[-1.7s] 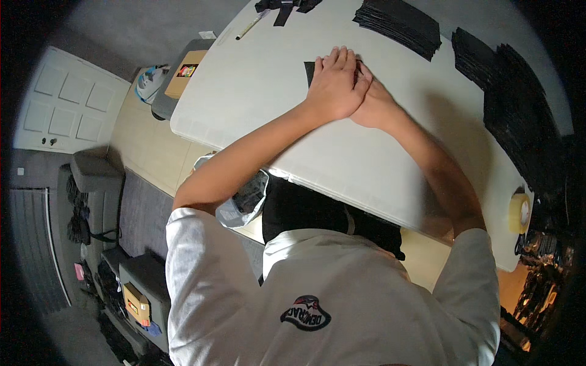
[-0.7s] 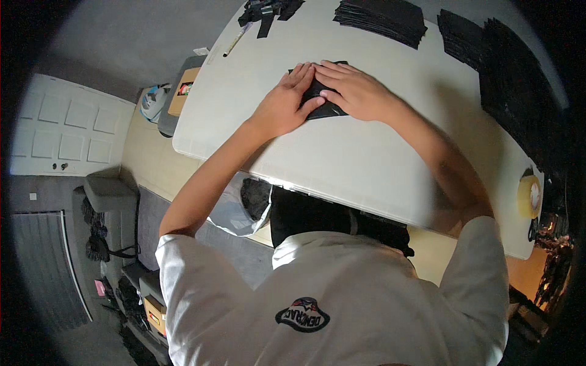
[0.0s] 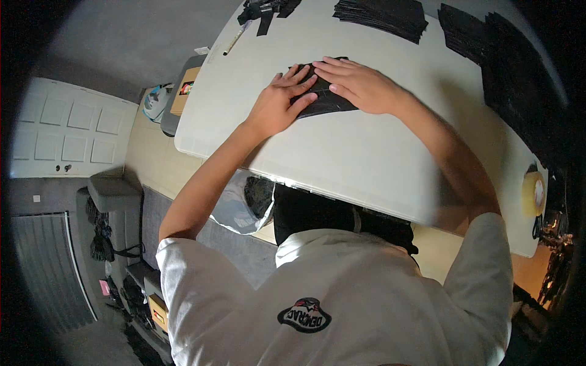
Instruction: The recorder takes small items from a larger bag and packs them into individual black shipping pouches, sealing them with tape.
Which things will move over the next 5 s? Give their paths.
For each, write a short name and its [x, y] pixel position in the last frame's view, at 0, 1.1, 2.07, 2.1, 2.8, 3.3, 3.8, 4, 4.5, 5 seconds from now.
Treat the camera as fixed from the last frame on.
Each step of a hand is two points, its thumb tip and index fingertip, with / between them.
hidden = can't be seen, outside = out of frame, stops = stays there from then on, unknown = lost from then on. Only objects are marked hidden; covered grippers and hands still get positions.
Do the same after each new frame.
piece of clear tape: hidden hidden hidden hidden hidden [190, 152] [191, 149] [182, 133] [329, 69] [331, 72]
left hand: [313, 98]/[315, 77] [309, 98]/[317, 79] [305, 93]/[313, 74] [305, 92]/[313, 73] [188, 171]/[200, 164] [181, 151]/[193, 153] [182, 148]/[187, 149] [182, 134]/[185, 134] [321, 101]/[317, 72] [323, 107]/[317, 73]
right hand: [335, 86]/[320, 69] [349, 89]/[325, 74] [344, 91]/[328, 77] [344, 91]/[329, 77] [352, 82]/[337, 74] [351, 82]/[337, 74] [349, 84]/[333, 75] [348, 84]/[334, 75] [343, 86]/[331, 74] [341, 82]/[329, 62]

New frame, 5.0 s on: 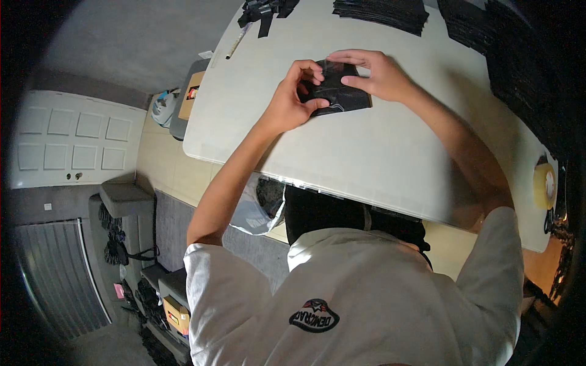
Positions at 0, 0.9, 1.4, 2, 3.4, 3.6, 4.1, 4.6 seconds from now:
black shipping pouch: [333, 89] [333, 89] [333, 89] [333, 89] [333, 89] [333, 89] [329, 83] [356, 97]
piece of clear tape: [333, 70] [325, 75] [326, 79] [327, 88] hidden hidden hidden hidden
left hand: [328, 105]/[319, 72] [324, 98]/[317, 56] [313, 94]/[315, 57] [308, 95]/[320, 80] [308, 96]/[310, 57] [307, 96]/[310, 63] [308, 116]/[305, 106] [322, 61]/[319, 64]
right hand: [344, 80]/[330, 60] [329, 77]/[330, 79] [333, 82]/[336, 82] [335, 83]/[339, 85] [332, 117]/[322, 82] [335, 119]/[320, 83] [344, 111]/[338, 94] [364, 61]/[374, 69]

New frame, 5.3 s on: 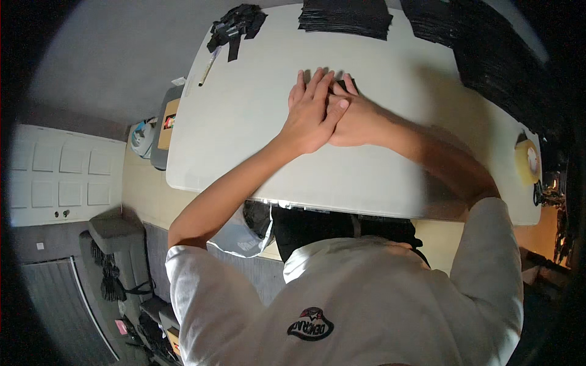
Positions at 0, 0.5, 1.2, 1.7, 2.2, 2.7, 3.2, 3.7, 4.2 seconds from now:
black shipping pouch: [337, 102] [331, 115] [339, 64] [432, 3] [436, 13] [435, 14] [427, 6] stops
black shipping pouch: [345, 9] [345, 9] [345, 9] [345, 9] [345, 9] [345, 9] [345, 9] [347, 5] [345, 56]
left hand: [345, 106]/[329, 73] [303, 112]/[296, 93] [320, 49]/[314, 46] outside [445, 24]/[438, 10] [439, 30]/[435, 10] [436, 24]/outside [372, 28]/[373, 19] [307, 79]/[319, 76]
right hand: [320, 127]/[305, 94] [318, 100]/[315, 73] [377, 69]/[374, 68] [373, 75]/[372, 72] [366, 73]/[366, 72] [368, 75]/[364, 72] [367, 73]/[366, 71] [373, 70]/[369, 67] [379, 71]/[375, 68]

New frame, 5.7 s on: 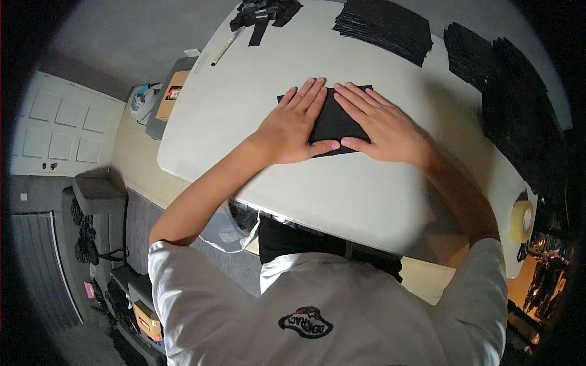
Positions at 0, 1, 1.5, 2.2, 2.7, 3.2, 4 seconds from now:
black shipping pouch: [331, 122] [333, 109] stops
camouflage item in clear wrapper: hidden hidden hidden hidden hidden [274, 226] [195, 239]
left hand: [335, 144]/[324, 86] [118, 222]/[129, 209] [256, 187]/[257, 191] [261, 204]/[254, 210] [261, 195]/[254, 201] [276, 219]/[269, 222] [184, 249]/[189, 220]
right hand: [346, 140]/[342, 94] [364, 129]/[352, 86] [382, 124]/[371, 85] [380, 129]/[372, 84] [381, 135]/[380, 83] [369, 129]/[362, 83] [377, 102]/[375, 76]

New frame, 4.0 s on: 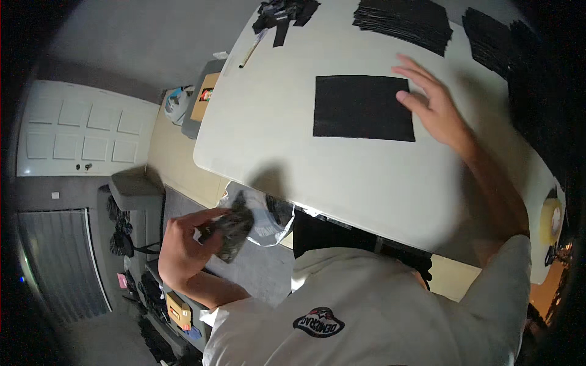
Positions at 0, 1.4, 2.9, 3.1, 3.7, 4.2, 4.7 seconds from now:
black shipping pouch: [363, 108] [338, 97] stops
camouflage item in clear wrapper: [229, 229] [416, 124] [420, 122] [421, 121] [419, 111] [423, 112] [427, 103]
left hand: [217, 238]/[223, 212] [364, 135]/[366, 129] [398, 156]/[400, 134] [402, 152]/[402, 132] [397, 125]/[392, 78] [402, 115]/[403, 97] [391, 80]/[386, 64]
right hand: [399, 96]/[395, 70] [394, 129]/[391, 98] [430, 170]/[431, 142] [433, 157]/[432, 140] [432, 128]/[441, 117] [438, 122]/[444, 111] [440, 117]/[443, 103]

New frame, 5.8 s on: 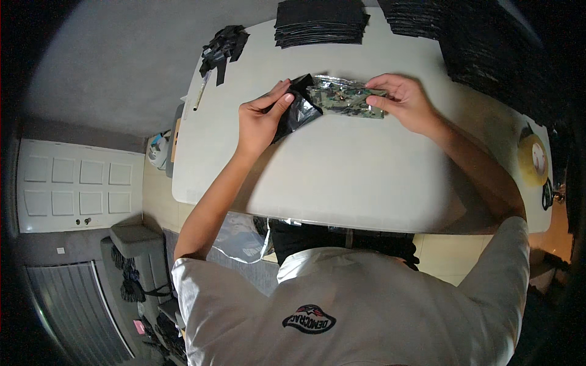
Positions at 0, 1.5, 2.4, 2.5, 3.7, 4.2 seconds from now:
black shipping pouch: [288, 110] [298, 108] [303, 111] [306, 111] [352, 105] [345, 99]
camouflage item in clear wrapper: [346, 97] [359, 88] [360, 87] [356, 90] hidden hidden
left hand: [291, 97]/[289, 85] [299, 103]/[300, 91] [298, 99]/[296, 90] [301, 98]/[298, 90] [364, 92]/[364, 81] [340, 94]/[339, 69]
right hand: [368, 102]/[363, 89] [380, 78]/[371, 78] [380, 79]/[371, 80] [378, 80]/[369, 80] [380, 116]/[376, 107] [376, 114]/[363, 94]

